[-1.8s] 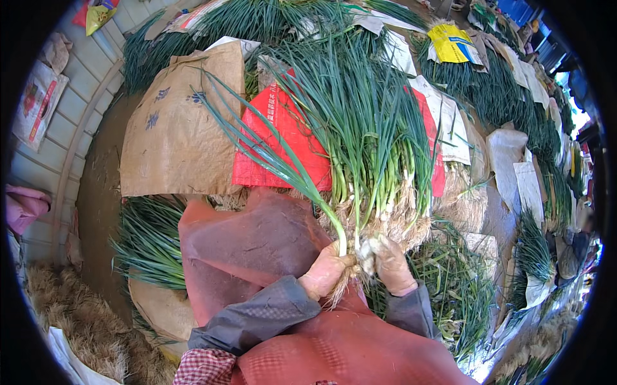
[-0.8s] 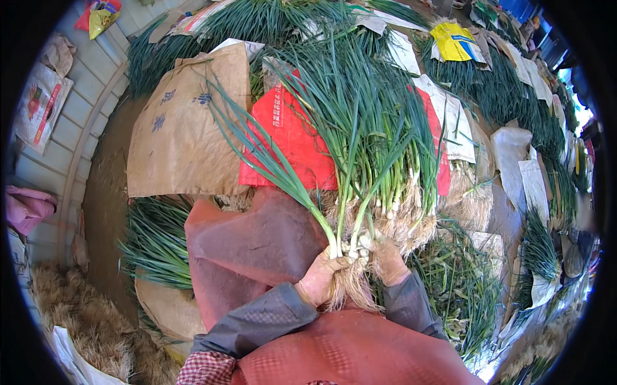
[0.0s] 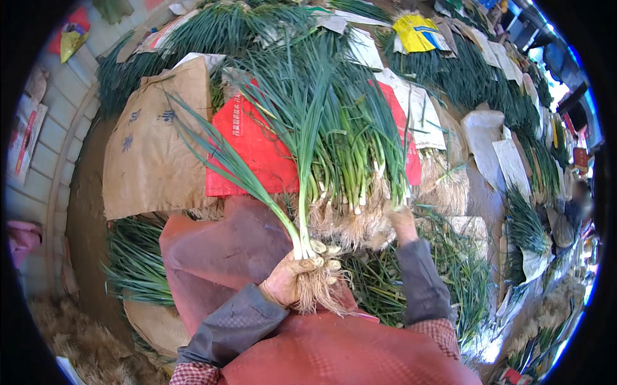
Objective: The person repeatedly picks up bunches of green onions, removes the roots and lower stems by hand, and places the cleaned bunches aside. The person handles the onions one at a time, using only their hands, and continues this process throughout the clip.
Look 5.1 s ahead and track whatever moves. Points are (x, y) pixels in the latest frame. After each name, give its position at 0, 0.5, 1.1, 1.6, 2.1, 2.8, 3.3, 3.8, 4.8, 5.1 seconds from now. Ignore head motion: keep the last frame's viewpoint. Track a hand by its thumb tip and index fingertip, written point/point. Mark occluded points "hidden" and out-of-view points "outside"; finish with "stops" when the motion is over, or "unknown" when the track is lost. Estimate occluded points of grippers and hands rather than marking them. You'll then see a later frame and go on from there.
bunch of green onions: (294, 197) (292, 190) (269, 206) (193, 112) (262, 190) (264, 200) (259, 201) (263, 202) (256, 191) (272, 197)
left hand: (317, 262)/(323, 246) (327, 253)/(341, 256) (306, 286)/(319, 284) (226, 165)/(252, 150) (300, 233)/(309, 224) (309, 250)/(311, 234) (296, 253)/(302, 236) (297, 254)/(303, 237) (308, 241)/(310, 228) (320, 247)/(318, 232)
right hand: (391, 213)/(392, 213) (449, 249)/(449, 239) (277, 75)/(276, 77) (384, 198)/(385, 193) (330, 188)/(341, 193) (362, 252)/(365, 258) (328, 192)/(330, 193) (316, 220)/(311, 219) (318, 191)/(327, 195) (315, 234)/(317, 228)

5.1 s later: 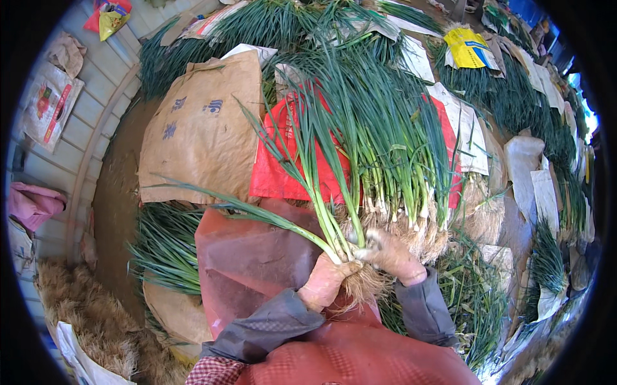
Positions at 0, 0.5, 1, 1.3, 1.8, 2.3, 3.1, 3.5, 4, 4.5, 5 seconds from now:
bunch of green onions: (320, 207) (316, 207) (316, 212) (312, 211) (298, 204) (320, 194) (315, 198) (315, 200) (324, 202) (326, 201) (333, 209)
left hand: (361, 263)/(361, 248) (352, 268)/(353, 251) (346, 269)/(349, 249) (339, 266)/(338, 238) (334, 255)/(338, 240) (359, 247)/(361, 237) (360, 255)/(369, 248) (349, 259)/(361, 252) (341, 254)/(356, 254) (364, 262)/(373, 248) (368, 270)/(377, 258)
right hand: (358, 250)/(360, 243) (345, 209)/(339, 205) (361, 214)/(354, 217) (392, 241)/(391, 238) (358, 210)/(360, 213) (417, 204)/(413, 209) (371, 192)/(363, 196) (412, 299)/(414, 297) (371, 261)/(362, 246) (398, 197)/(401, 197) (441, 234)/(435, 232)

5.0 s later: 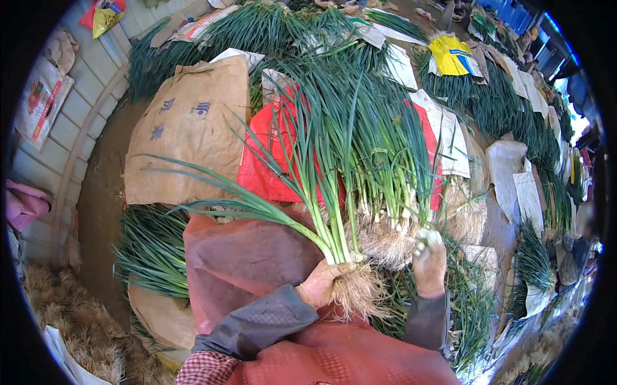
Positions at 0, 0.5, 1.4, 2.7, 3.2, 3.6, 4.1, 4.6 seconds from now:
bunch of green onions: (316, 210) (318, 217) (310, 215) (322, 218) (319, 216) (322, 219) (326, 216) (266, 225)
left hand: (352, 268)/(361, 257) (346, 281)/(357, 267) (338, 274)/(349, 259) (358, 277)/(364, 265) (348, 276)/(357, 264) (346, 275)/(354, 267) (342, 277)/(355, 273) (245, 322)/(280, 276)
right hand: (422, 231)/(417, 230) (362, 223)/(351, 227) (404, 255)/(407, 250) (382, 252)/(376, 251) (369, 231)/(363, 224) (387, 273)/(380, 272) (395, 258)/(414, 235) (406, 167)/(396, 165)

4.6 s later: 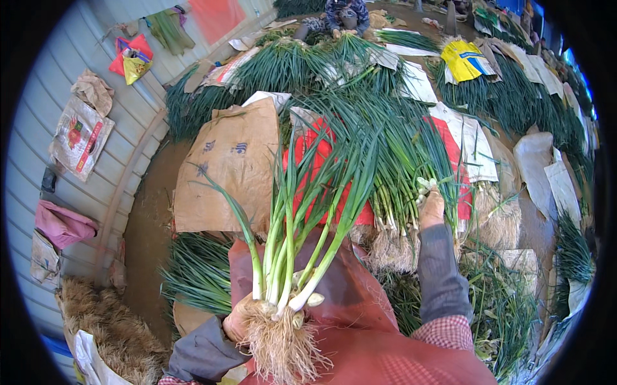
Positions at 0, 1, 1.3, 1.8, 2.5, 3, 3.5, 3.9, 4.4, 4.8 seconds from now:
bunch of green onions: (294, 236) (231, 244) (212, 234) (189, 213) (146, 257) (222, 281) hidden hidden hidden hidden
bunch of green onions: hidden hidden hidden hidden hidden hidden hidden (388, 218) (388, 232) (378, 230)
left hand: (270, 308)/(306, 277) (182, 315)/(206, 303) (148, 317)/(169, 303) (95, 285)/(111, 270) (159, 274)/(167, 265) (255, 315)/(257, 313) (308, 238)/(308, 218) (399, 284)/(400, 271) (386, 293)/(397, 282) (380, 296)/(389, 289)
right hand: (427, 180)/(418, 179) (365, 197)/(354, 190) (308, 187)/(302, 185) (247, 194)/(243, 195) (409, 211)/(405, 211) (467, 306)/(466, 306) (403, 217)/(407, 219) (392, 253)/(398, 257) (395, 240)/(387, 239) (416, 314)/(421, 319)

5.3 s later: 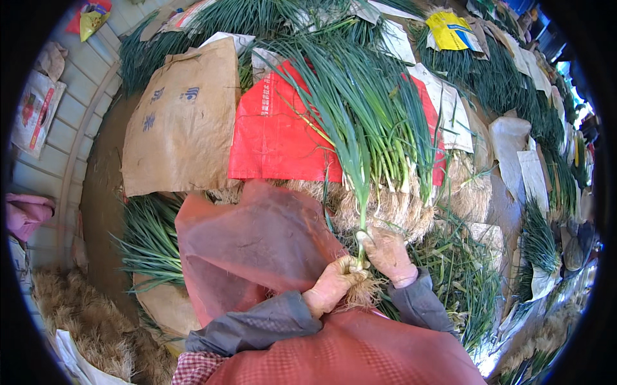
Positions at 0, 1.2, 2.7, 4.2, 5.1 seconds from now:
bunch of green onions: (362, 197) (227, 158) (339, 186) (323, 190) (281, 196)
left hand: (363, 271)/(365, 266) (287, 268)/(286, 274) (358, 256)/(363, 248) (338, 260)/(355, 249) (281, 287)/(306, 285)
right hand: (360, 240)/(365, 236) (377, 164)/(382, 161) (371, 206)/(366, 206) (377, 217)/(385, 210) (314, 178)/(306, 182)

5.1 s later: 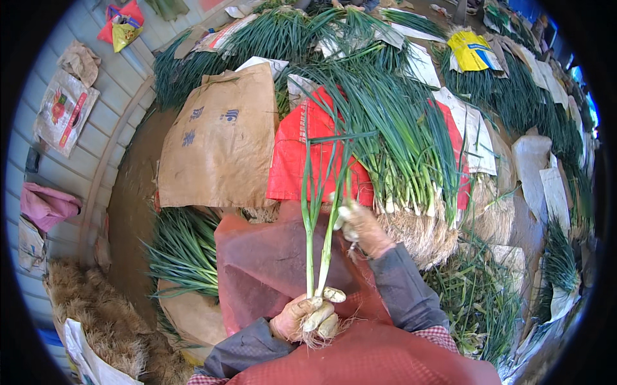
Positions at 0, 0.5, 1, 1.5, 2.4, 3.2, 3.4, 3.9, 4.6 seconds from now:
bunch of green onions: (323, 217) (217, 177) (310, 199) (326, 206) (347, 215) (339, 220) (342, 220) (325, 219) (344, 216)
left hand: (315, 299)/(339, 298) (225, 272)/(244, 267) (348, 262)/(361, 257) (369, 265)/(381, 262) (373, 272)/(398, 267) (355, 283)/(369, 278) (355, 283)/(370, 279) (346, 284)/(364, 268) (379, 275)/(382, 269)
right hand: (351, 202)/(343, 206) (380, 190)/(390, 186) (441, 270)/(437, 273) (420, 240)/(425, 228) (388, 227)/(389, 210) (412, 255)/(407, 262) (359, 265)/(356, 257) (440, 213)/(436, 213) (412, 258)/(412, 265)

